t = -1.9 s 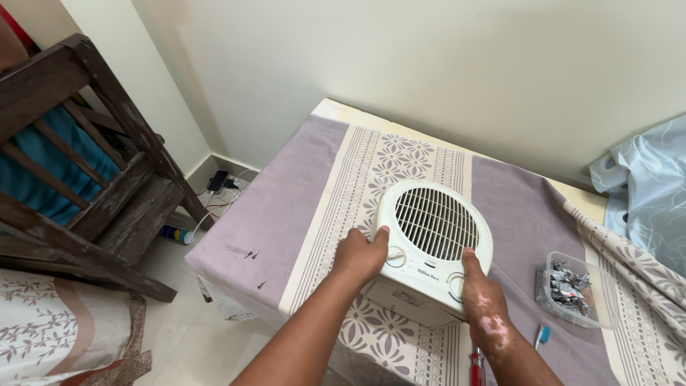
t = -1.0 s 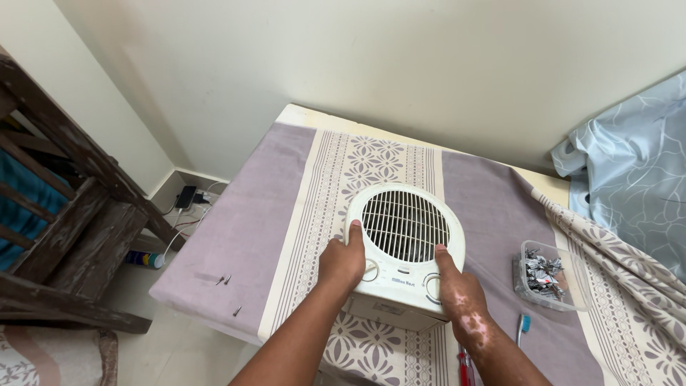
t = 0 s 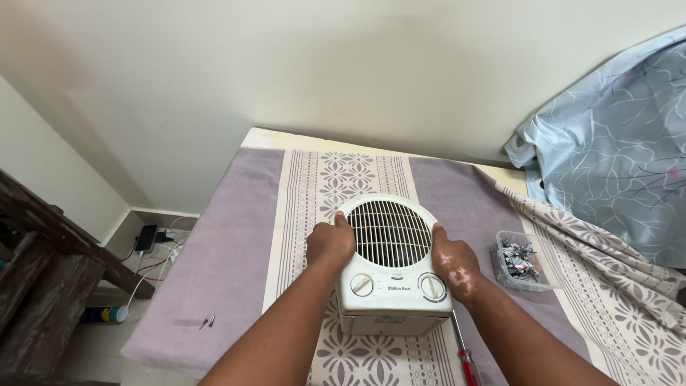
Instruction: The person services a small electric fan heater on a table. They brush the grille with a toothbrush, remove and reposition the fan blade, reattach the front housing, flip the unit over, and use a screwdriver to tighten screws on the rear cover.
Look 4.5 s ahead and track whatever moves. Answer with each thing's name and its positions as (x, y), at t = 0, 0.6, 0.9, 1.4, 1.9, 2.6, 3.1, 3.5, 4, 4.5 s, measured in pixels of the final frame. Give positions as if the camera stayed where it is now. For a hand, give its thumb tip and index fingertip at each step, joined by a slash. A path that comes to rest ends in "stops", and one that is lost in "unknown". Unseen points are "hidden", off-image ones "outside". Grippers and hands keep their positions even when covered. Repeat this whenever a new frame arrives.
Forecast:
white electric fan heater: (391, 262) (392, 265) (391, 267) (382, 262) (379, 263) (389, 269) (384, 273) stops
left hand: (340, 214)/(331, 236) (340, 217)/(332, 241) (339, 219)/(331, 242) (334, 215)/(321, 237) (330, 219)/(316, 235) (356, 199)/(333, 226) (355, 201)/(330, 225) (361, 205)/(355, 204) (373, 202)/(344, 219) (377, 202)/(348, 220)
right hand: (439, 226)/(440, 258) (440, 230)/(446, 264) (439, 233)/(443, 268) (429, 225)/(433, 253) (426, 227)/(425, 243) (417, 202)/(421, 235) (406, 202)/(415, 243) (410, 207)/(410, 222) (395, 201)/(407, 234) (395, 200)/(408, 232)

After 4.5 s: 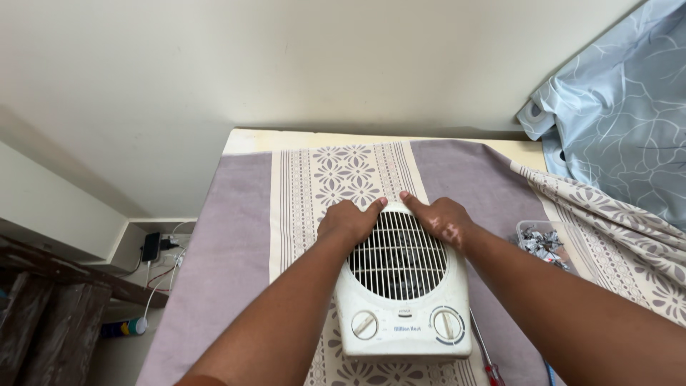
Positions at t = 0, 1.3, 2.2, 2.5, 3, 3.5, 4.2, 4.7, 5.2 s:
white electric fan heater: (401, 279) (399, 268) (359, 230) (369, 229) (383, 233) (399, 245) (404, 242) (403, 238) (396, 241)
left hand: (385, 200)/(355, 219) (374, 234)/(368, 247) (410, 254)/(294, 232) (420, 265)/(327, 219) (429, 291)/(367, 221) (453, 322)/(423, 248) (382, 242)/(369, 290) (373, 257)/(335, 259) (345, 234)/(330, 227)
right hand: (405, 192)/(421, 223) (456, 253)/(430, 259) (406, 271)/(364, 278) (413, 246)/(388, 255) (399, 189)/(412, 211) (445, 218)/(438, 236) (455, 242)/(444, 243) (486, 224)/(465, 234) (461, 266)/(445, 275)

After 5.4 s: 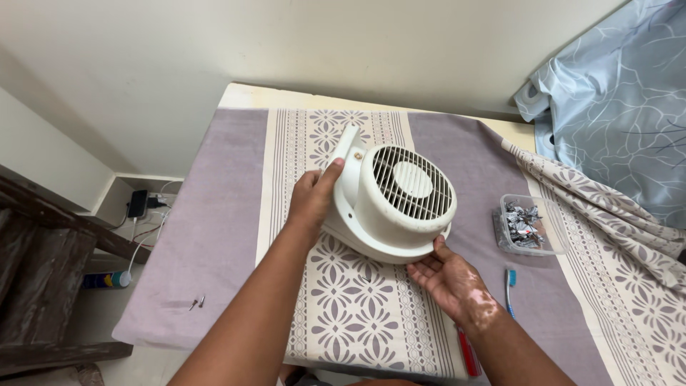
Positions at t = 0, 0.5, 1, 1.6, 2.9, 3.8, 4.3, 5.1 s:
white electric fan heater: (388, 197) (370, 182) (358, 179) (387, 198) (372, 212) (373, 205) stops
red-handled screwdriver: (464, 343) (464, 343) (464, 343) (464, 343) (464, 343) (464, 343) outside outside
left hand: (341, 162)/(332, 176) (336, 214)/(334, 227) (310, 201)/(321, 212) (329, 206)/(342, 213) (316, 246)/(311, 242) (333, 261)/(325, 258) (424, 289)/(426, 306) (423, 261)/(416, 277)
right hand: (439, 237)/(422, 243) (404, 237)/(383, 244) (415, 211)/(395, 225) (436, 253)/(412, 255) (409, 262)/(407, 264) (438, 283)/(439, 283) (450, 321)/(470, 305) (437, 254)/(436, 249)

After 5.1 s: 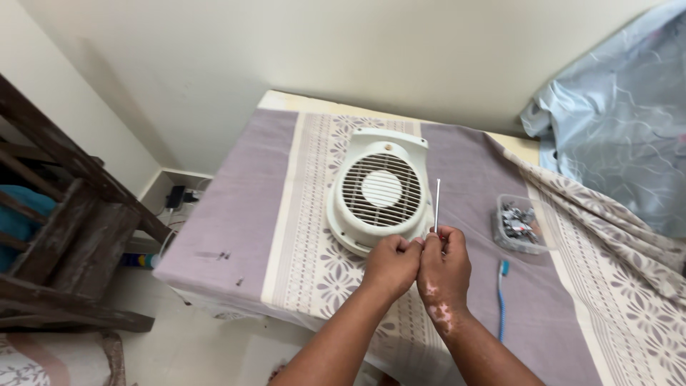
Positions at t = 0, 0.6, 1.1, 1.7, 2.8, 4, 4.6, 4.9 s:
red-handled screwdriver: (434, 226) (334, 234) (314, 269) (298, 279) (326, 279) (438, 295) (450, 281) (449, 265)
small dark screw: (239, 282) (239, 282) hidden hidden (305, 241) (406, 263) (415, 253) (415, 250)
left hand: (420, 241)/(413, 257) (308, 223)/(308, 233) (262, 262)/(263, 263) (249, 289)/(248, 286) (308, 237)/(308, 234) (405, 262)/(408, 261) (415, 253)/(417, 253) (413, 250)/(415, 251)
right hand: (432, 234)/(432, 232) (332, 237)/(335, 237) (306, 273)/(317, 276) (291, 283)/(302, 284) (322, 288)/(328, 282) (436, 301)/(451, 303) (447, 290)/(460, 285) (447, 270)/(459, 264)

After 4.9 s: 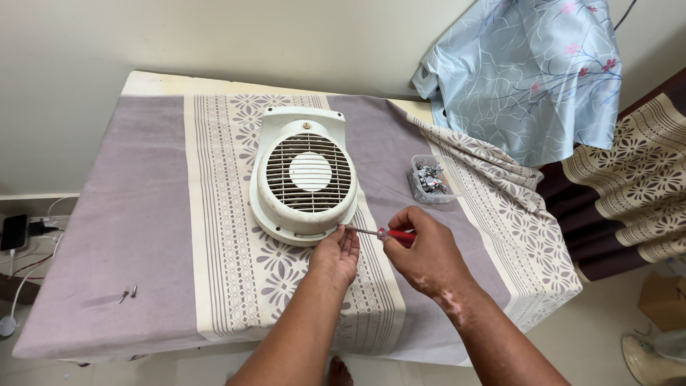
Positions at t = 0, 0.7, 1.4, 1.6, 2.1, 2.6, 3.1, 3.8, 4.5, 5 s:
red-handled screwdriver: (383, 234) (360, 197) (353, 176) (353, 178) (355, 179) (355, 177) (355, 177) (351, 178) (346, 178) (352, 177)
left hand: (340, 226)/(342, 227) (327, 238)/(333, 235) (351, 192)/(340, 176) (354, 188)/(346, 177) (350, 189)/(349, 179) (350, 187)/(351, 179) (352, 187)/(351, 179) (355, 184)/(350, 174) (357, 186)/(348, 177) (356, 189)/(355, 178)
right hand: (383, 239)/(391, 230) (365, 185)/(368, 174) (344, 175)/(356, 174) (346, 175)/(356, 172) (348, 176)/(355, 172) (347, 174)/(357, 170) (347, 176)/(357, 172) (353, 165)/(358, 156) (342, 171)/(358, 166) (346, 174)/(356, 163)

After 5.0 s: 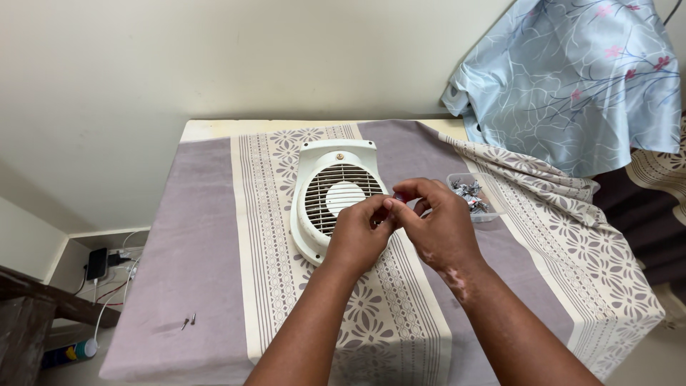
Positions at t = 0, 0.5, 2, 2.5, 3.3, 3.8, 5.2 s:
red-handled screwdriver: (392, 205) (386, 212) (384, 211) (385, 213) (396, 217) (395, 218) (393, 210)
left hand: (397, 216)/(396, 205) (395, 213)/(389, 200) (396, 210)/(388, 196) (396, 212)/(388, 196) (384, 211)/(378, 188) (381, 217)/(379, 193) (392, 218)/(393, 204)
right hand: (387, 204)/(396, 192) (384, 201)/(385, 188) (386, 200)/(381, 183) (389, 205)/(382, 187) (397, 201)/(400, 192) (393, 202)/(410, 194) (391, 200)/(403, 193)

